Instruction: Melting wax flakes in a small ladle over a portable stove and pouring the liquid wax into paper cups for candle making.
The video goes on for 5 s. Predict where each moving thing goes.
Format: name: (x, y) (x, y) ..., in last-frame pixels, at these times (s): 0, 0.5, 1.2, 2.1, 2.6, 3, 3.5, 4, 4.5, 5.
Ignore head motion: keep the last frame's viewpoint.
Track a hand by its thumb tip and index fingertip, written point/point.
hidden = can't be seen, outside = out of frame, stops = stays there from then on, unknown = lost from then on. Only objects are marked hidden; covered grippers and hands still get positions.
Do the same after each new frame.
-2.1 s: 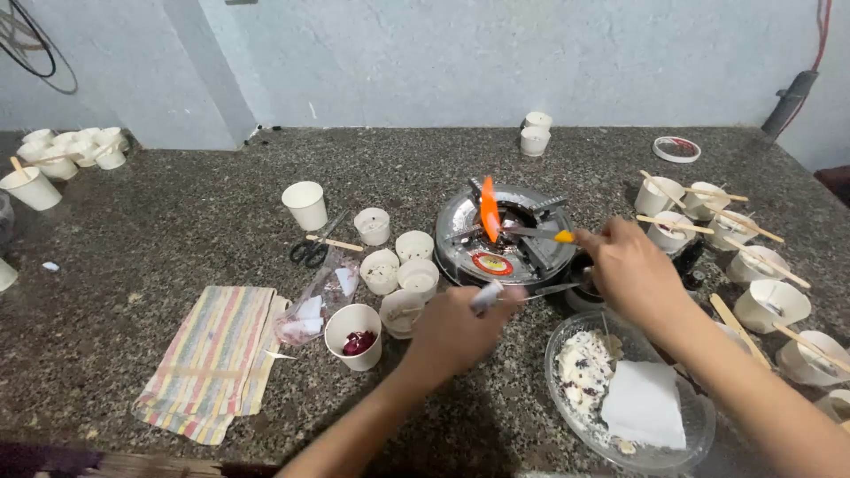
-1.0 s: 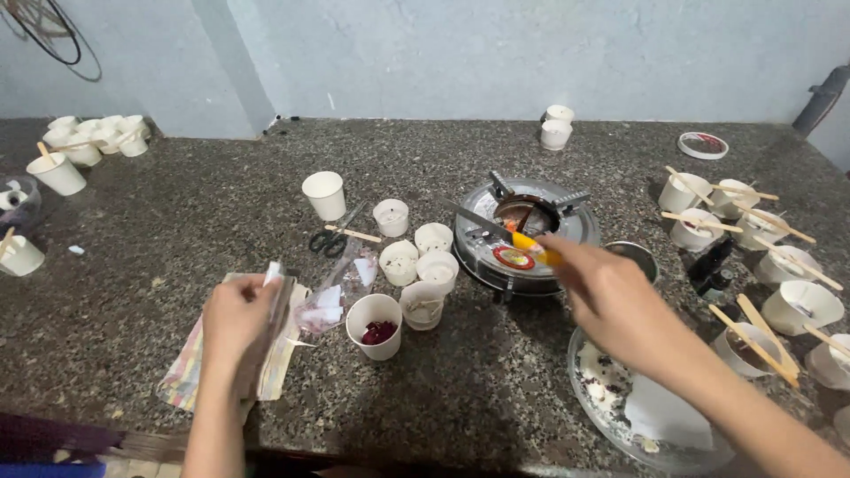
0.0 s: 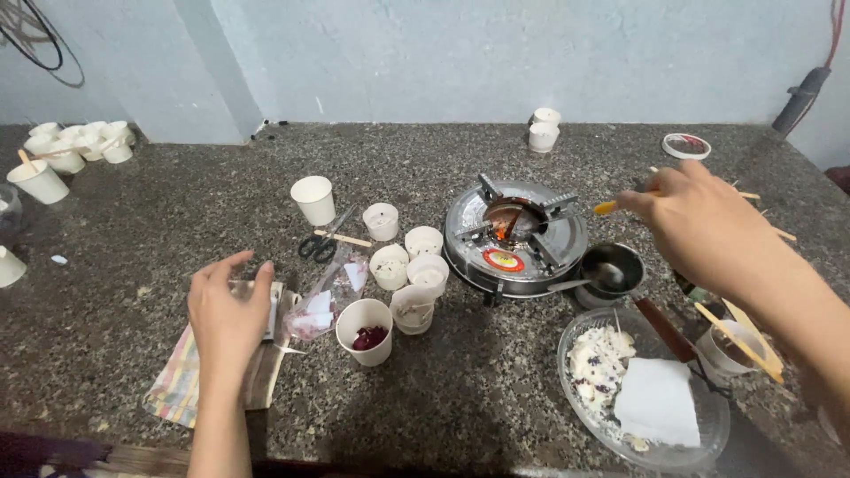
yellow-handled knife: (604, 207) (560, 216) (442, 257) (242, 319) stops
small metal ladle with wooden handle: (612, 272) (612, 272) (612, 272) (614, 270) (618, 245) (610, 221) (679, 224) (728, 226) (644, 184) (533, 197)
metal spoon: (579, 281) (579, 281) (579, 281) (579, 281) (587, 257) (582, 236) (659, 224) (701, 227) (595, 195) (500, 210)
small white cup: hidden hidden hidden (636, 263) (636, 263) (636, 263) (636, 263) (727, 262) (664, 280) (655, 279)
left hand: (268, 266)/(252, 253) (284, 263)/(272, 248) (457, 282)/(479, 286) (249, 313)/(240, 340) (426, 329)/(437, 326) (551, 353)/(533, 363) (680, 280)/(605, 222) (678, 292)/(662, 264) (623, 292)/(614, 287) (585, 350)/(557, 333)
right hand: (664, 219)/(616, 196) (630, 224)/(589, 201) (476, 329)/(468, 302) (654, 330)/(676, 333) (683, 286)/(693, 317) (671, 266)/(674, 272) (754, 282)/(750, 298) (805, 278)/(801, 285) (682, 223)/(682, 231) (574, 219)/(585, 231)

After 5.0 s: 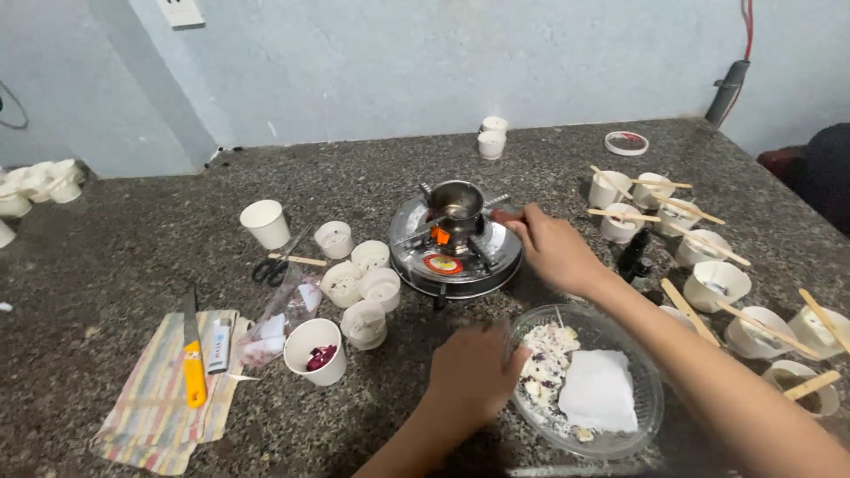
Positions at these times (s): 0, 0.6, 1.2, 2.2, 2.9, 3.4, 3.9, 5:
small metal ladle with wooden handle: (457, 207) (439, 210) (449, 200) (450, 217) stops
clear plastic bowl of wax: (584, 381) (526, 382) (508, 385) stops
left hand: (527, 349)/(504, 335) (461, 347)/(471, 338) (435, 240)/(397, 212) (432, 207)/(440, 212) (439, 212)/(449, 221) (428, 211)/(436, 213) (433, 214)/(438, 222) (439, 218)/(447, 224)
right hand: (509, 224)/(522, 234) (496, 227)/(503, 237) (501, 229)/(505, 236) (502, 253)/(506, 245) stops

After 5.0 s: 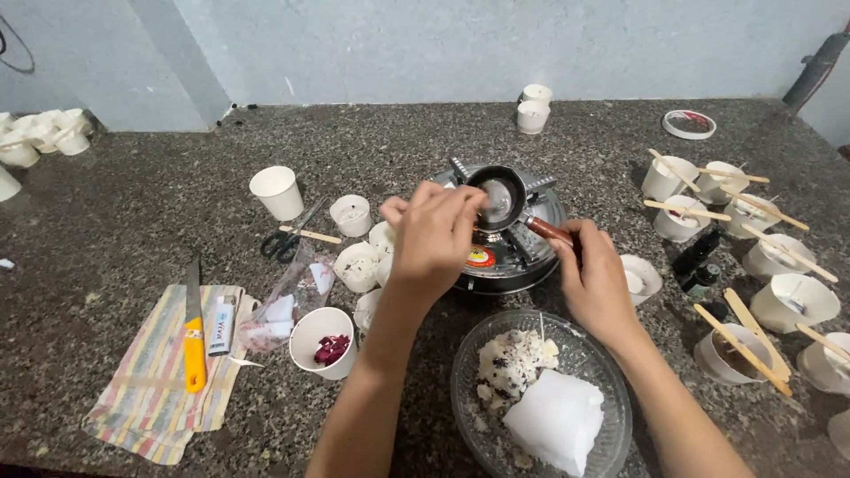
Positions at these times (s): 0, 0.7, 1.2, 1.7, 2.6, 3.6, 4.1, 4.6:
small metal ladle with wooden handle: (495, 198) (492, 199) (505, 185) (511, 178) stops
metal spoon: (483, 208) (480, 208) (478, 194) (461, 293) (472, 303) hidden hidden hidden
left hand: (479, 202)/(486, 209) (479, 203)/(486, 200) (457, 188)/(470, 193) (428, 248)/(458, 270) (443, 265)/(464, 291) (530, 413)/(515, 412) (512, 431)/(503, 425) (505, 398)/(490, 420)

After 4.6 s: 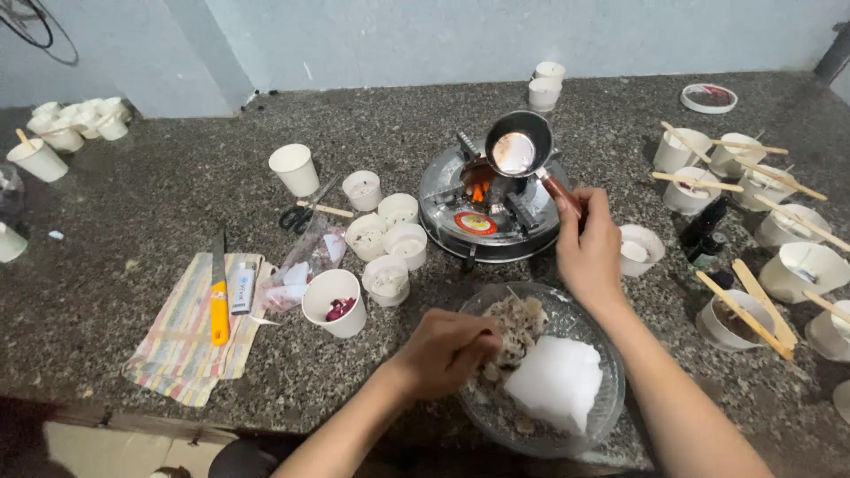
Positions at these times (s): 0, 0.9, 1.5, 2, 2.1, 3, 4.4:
metal spoon: hidden hidden (496, 380) (461, 375) (462, 378) (431, 339) (456, 401)
left hand: (494, 340)/(482, 364) (466, 374)/(471, 381) (487, 343)/(493, 368) (444, 340)/(461, 372) (442, 338)/(460, 371) (396, 299)/(419, 329) (424, 369)/(445, 386)

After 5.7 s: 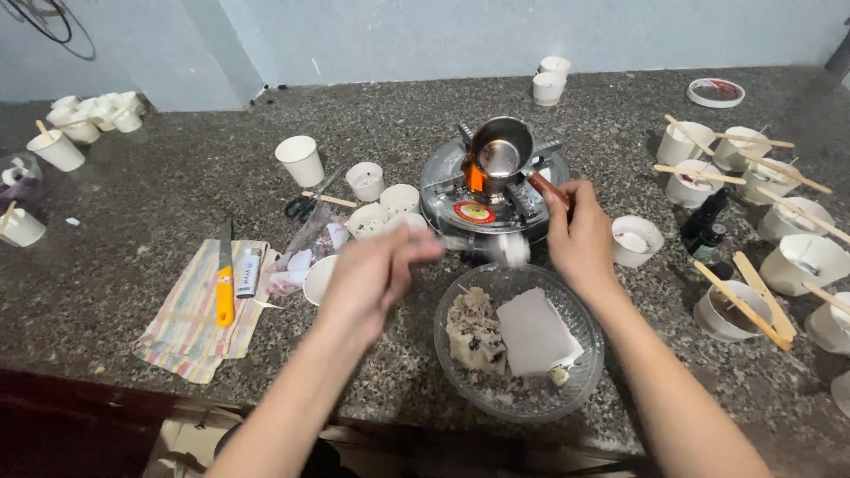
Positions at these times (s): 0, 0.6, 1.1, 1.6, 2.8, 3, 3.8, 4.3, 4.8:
small metal ladle with wooden handle: (502, 149) (486, 154) (487, 155) (487, 156) (493, 149) (487, 156) (491, 158) (485, 165) (487, 164)
metal spoon: (471, 246) (470, 154) (470, 159) (468, 165) (477, 146) (475, 150) (469, 157) (474, 154) (465, 163)
small white wax chunk: (513, 248) (481, 151) (483, 155) (475, 158) (496, 141) (501, 159) hidden hidden hidden
left hand: (398, 227)/(428, 237) (451, 160)/(453, 161) (446, 162)/(451, 162) (455, 167)/(454, 171) (459, 137)/(462, 141) (460, 131)/(467, 138) (456, 140)/(461, 146) (466, 137)/(468, 145) (455, 142)/(462, 154)

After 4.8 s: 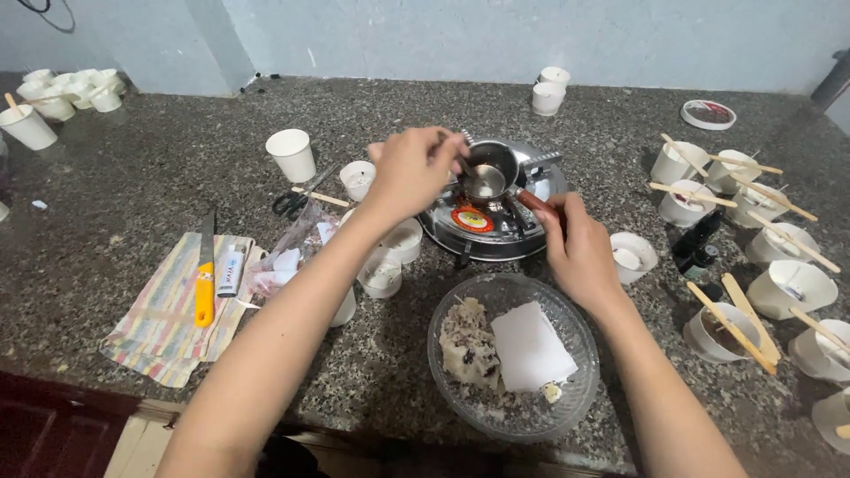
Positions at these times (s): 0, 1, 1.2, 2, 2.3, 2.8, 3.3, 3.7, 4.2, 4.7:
metal spoon: (467, 169) (477, 170) (471, 170) (470, 170) (465, 167) (476, 165) (478, 171) (482, 172) (483, 178) (464, 149)
left hand: (458, 147)/(464, 159) (474, 155)/(480, 158) (454, 144)/(462, 148) (464, 139)/(473, 149) (457, 143)/(462, 147) (472, 139)/(481, 148) (473, 152)/(477, 158) (473, 150)/(482, 157) (466, 155)/(465, 161) (453, 128)/(443, 134)
right hand: (538, 214)/(546, 211) (537, 214)/(545, 210) (536, 215)/(545, 210) (534, 219)/(539, 210) (531, 219)/(538, 210) (539, 213)/(546, 209) (540, 224)/(541, 204) (547, 220)/(561, 221) (546, 224)/(557, 241) (542, 217)/(551, 225)

